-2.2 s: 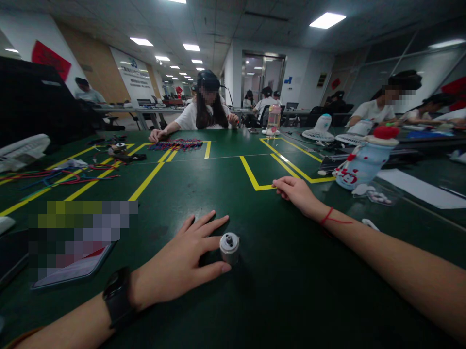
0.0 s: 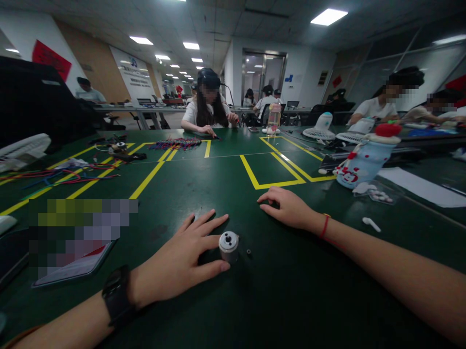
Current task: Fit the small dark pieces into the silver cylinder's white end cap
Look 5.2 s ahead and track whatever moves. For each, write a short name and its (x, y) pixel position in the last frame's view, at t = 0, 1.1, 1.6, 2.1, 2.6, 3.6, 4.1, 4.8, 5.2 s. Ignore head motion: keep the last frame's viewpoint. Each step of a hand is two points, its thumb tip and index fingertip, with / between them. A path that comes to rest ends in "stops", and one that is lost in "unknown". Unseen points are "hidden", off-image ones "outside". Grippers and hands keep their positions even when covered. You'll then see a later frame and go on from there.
small dark ring-shaped piece: (248, 252) (248, 252) (248, 252) (224, 237) (245, 252) (250, 251) (235, 231) (229, 238) (229, 238)
right hand: (263, 208)/(260, 204) (258, 192)/(257, 195) (266, 186)/(265, 192) (227, 244)/(223, 242) (251, 256)/(246, 253) (264, 204)/(263, 204) (239, 237)/(236, 232) (267, 185)/(267, 191) (263, 193)/(264, 198)

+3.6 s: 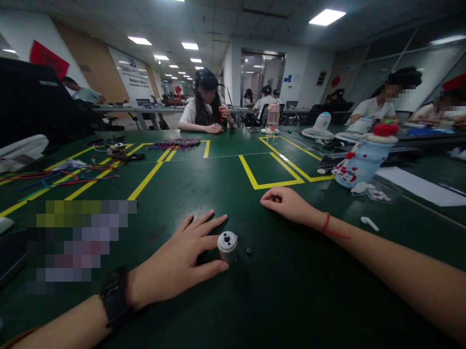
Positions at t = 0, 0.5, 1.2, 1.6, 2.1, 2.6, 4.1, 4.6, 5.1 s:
small dark ring-shaped piece: (249, 251) (234, 231) (228, 238) (228, 238) (225, 239) (236, 222) (246, 252) (225, 238) (247, 252)
right hand: (262, 204)/(262, 204) (237, 237)/(234, 232) (266, 185)/(266, 190) (262, 193)/(262, 198) (228, 245)/(226, 239) (238, 231)/(237, 227) (252, 262)/(244, 248) (227, 246)/(223, 238) (264, 185)/(262, 190)

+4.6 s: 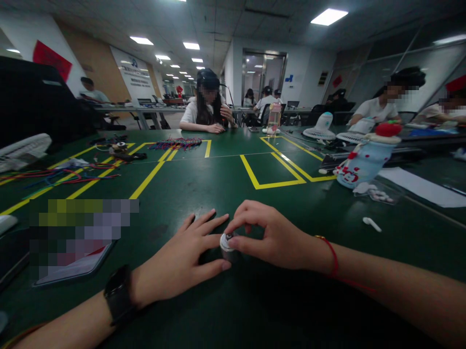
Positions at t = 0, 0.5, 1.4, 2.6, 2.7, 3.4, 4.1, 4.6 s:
small dark ring-shaped piece: (228, 237) (249, 251) (249, 251) (249, 251) (249, 251) (249, 251) (237, 224) (230, 237)
right hand: (230, 244)/(226, 236) (266, 184)/(264, 189) (255, 204)/(256, 207) (268, 191)/(268, 195) (272, 185)/(271, 190) (250, 215)/(248, 216) (239, 232)/(238, 226) (257, 195)/(258, 197)

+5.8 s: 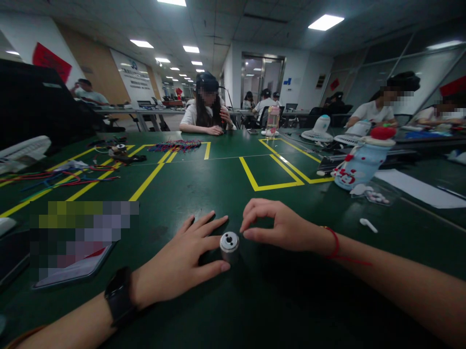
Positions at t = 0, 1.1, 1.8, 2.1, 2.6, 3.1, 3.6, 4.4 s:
small dark ring-shaped piece: (242, 233) (250, 251) (227, 240) (230, 238) (232, 238) (232, 238) (229, 238) (249, 250)
left hand: (226, 266)/(233, 246) (226, 263)/(235, 243) (225, 266)/(238, 238) stops
right hand: (246, 237)/(243, 234) (262, 205)/(260, 205) (231, 248)/(227, 243) (235, 243)/(231, 238) (252, 207)/(250, 207) (271, 185)/(272, 188) (234, 244)/(228, 241) (256, 255)/(250, 251)

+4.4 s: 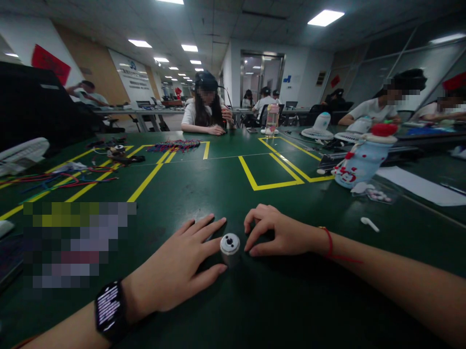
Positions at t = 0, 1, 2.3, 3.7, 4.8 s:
small dark ring-shaped piece: (248, 252) (248, 251) (228, 238) (227, 239) (244, 251)
right hand: (254, 258)/(248, 253) (272, 188)/(273, 192) (231, 245)/(231, 241) (229, 249)/(223, 240) (248, 263)/(240, 250)

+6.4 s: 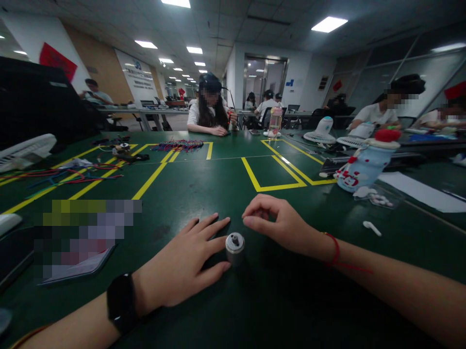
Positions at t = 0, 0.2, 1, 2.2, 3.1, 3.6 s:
small dark ring-shaped piece: (235, 239) (235, 239) (235, 239) (250, 251) (253, 250) (236, 229)
right hand: (246, 222)/(245, 219) (257, 202)/(257, 208) (261, 196)/(259, 203) (256, 259)/(250, 252) (262, 230)/(256, 220) (240, 236)/(237, 229)

